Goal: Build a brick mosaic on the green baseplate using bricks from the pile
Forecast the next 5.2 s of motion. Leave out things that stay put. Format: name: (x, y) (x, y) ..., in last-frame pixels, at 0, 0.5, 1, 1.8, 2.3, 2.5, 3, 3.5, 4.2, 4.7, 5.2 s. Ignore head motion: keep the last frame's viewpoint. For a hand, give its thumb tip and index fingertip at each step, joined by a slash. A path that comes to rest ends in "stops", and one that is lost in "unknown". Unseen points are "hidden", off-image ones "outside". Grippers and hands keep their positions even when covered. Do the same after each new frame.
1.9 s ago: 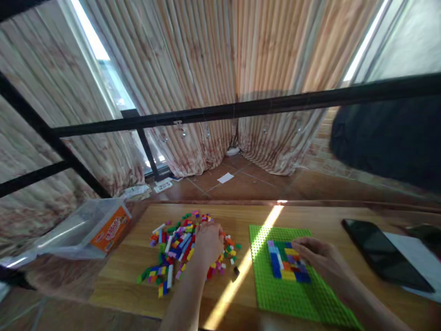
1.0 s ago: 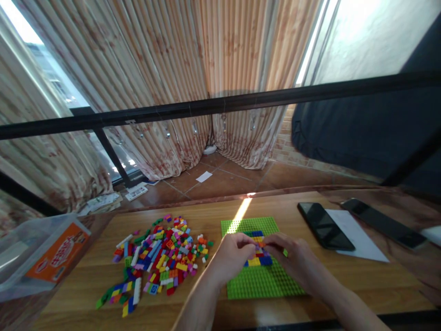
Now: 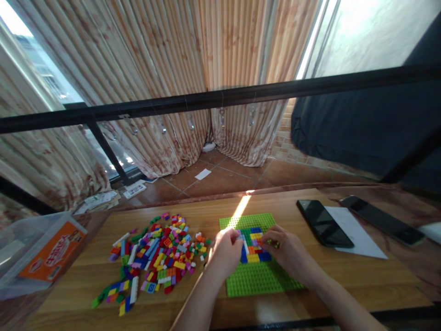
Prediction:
small black brick: (205, 265) (205, 265) (205, 265) (205, 265) (205, 265) (205, 265) (205, 265) (207, 267) (210, 272) (228, 250) hidden
left hand: (240, 241)/(242, 242) (240, 245)/(242, 240) (239, 246)/(242, 241) (236, 243)/(240, 239) (197, 220)/(199, 217) (186, 222)/(188, 219) (174, 225)/(178, 222) (177, 225)/(181, 222) (201, 228)/(205, 227) (221, 235)/(224, 234) (232, 251)/(236, 246)
right hand: (263, 243)/(261, 248) (261, 243)/(262, 242) (263, 241)/(262, 242) (268, 228)/(268, 235) (248, 233)/(248, 238) (230, 248)/(229, 253) (208, 272)/(207, 270) (208, 269)/(206, 272) (214, 275)/(210, 280) (232, 252)/(227, 247) (234, 249)/(229, 244)

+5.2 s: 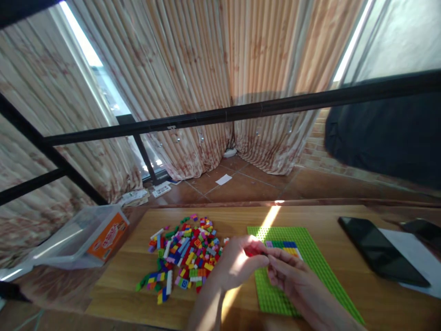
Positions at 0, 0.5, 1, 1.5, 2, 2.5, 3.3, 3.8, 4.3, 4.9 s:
long light blue brick: (184, 252) (184, 252) (203, 253) (226, 255) (255, 257) (305, 262) (295, 261) (297, 262) (300, 265) (281, 269)
left hand: (269, 261)/(272, 256) (258, 259)/(262, 257) (181, 247)/(185, 244) (179, 245)/(182, 245) (252, 261)/(255, 262) (274, 262)/(282, 258) (282, 257)/(273, 239) (278, 252)/(273, 238) (268, 247)/(267, 237) (266, 261)/(264, 251)
right hand: (270, 259)/(263, 253) (258, 260)/(257, 258) (236, 264)/(237, 269) (232, 264)/(229, 266) (262, 257)/(256, 250) (314, 264)/(308, 264) (307, 263)/(302, 265) (308, 265)/(302, 263) (312, 267)/(310, 270) (293, 269)/(291, 274)

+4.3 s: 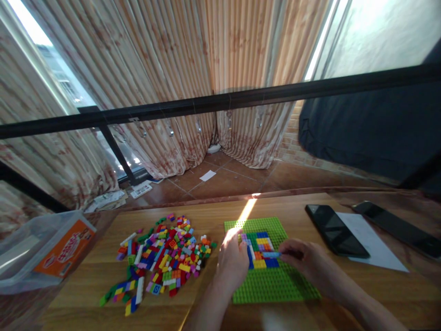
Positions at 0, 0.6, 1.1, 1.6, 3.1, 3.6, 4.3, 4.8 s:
long light blue brick: (271, 255) (253, 261) (256, 261) stops
left hand: (242, 242)/(242, 231) (240, 255)/(240, 245) (247, 262)/(247, 251) (247, 259)/(247, 251) (230, 240)/(230, 236) (157, 225)/(159, 224) (166, 227)/(168, 224) (192, 229)/(193, 226)
right hand: (280, 256)/(279, 259) (264, 259)/(262, 265) (265, 259)/(262, 265) (265, 259)/(262, 265) (270, 234)/(266, 237) (219, 262)/(215, 265) (199, 271)/(200, 272) (217, 264)/(213, 251)

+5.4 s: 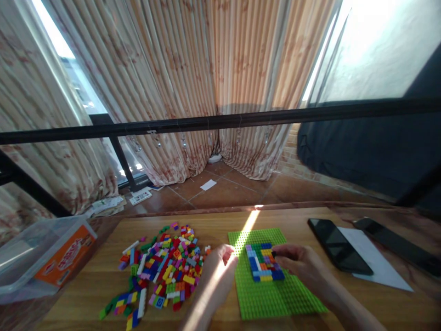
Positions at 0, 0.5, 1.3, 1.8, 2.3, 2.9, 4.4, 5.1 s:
small black brick: (274, 254) (268, 264) (269, 266) (270, 266) (270, 267) (271, 267) (270, 268) (274, 268)
left hand: (235, 257)/(235, 254) (242, 264)/(245, 262) (243, 267)/(247, 265) (248, 273)/(250, 265) (252, 278)/(253, 268) stops
right hand: (274, 258)/(269, 255) (272, 267)/(267, 264) (275, 268)/(268, 267) (275, 268)/(270, 273) (275, 267)/(271, 268) (276, 269)/(271, 270) (272, 265)/(269, 268) (273, 263)/(269, 268)

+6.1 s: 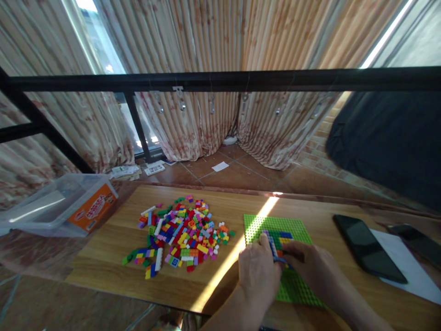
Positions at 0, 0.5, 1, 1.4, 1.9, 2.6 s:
right hand: (285, 254)/(280, 257) (288, 254)/(279, 252) (291, 258)/(278, 255) (295, 250)/(289, 245) (289, 252)/(284, 245) (289, 250)/(286, 243)

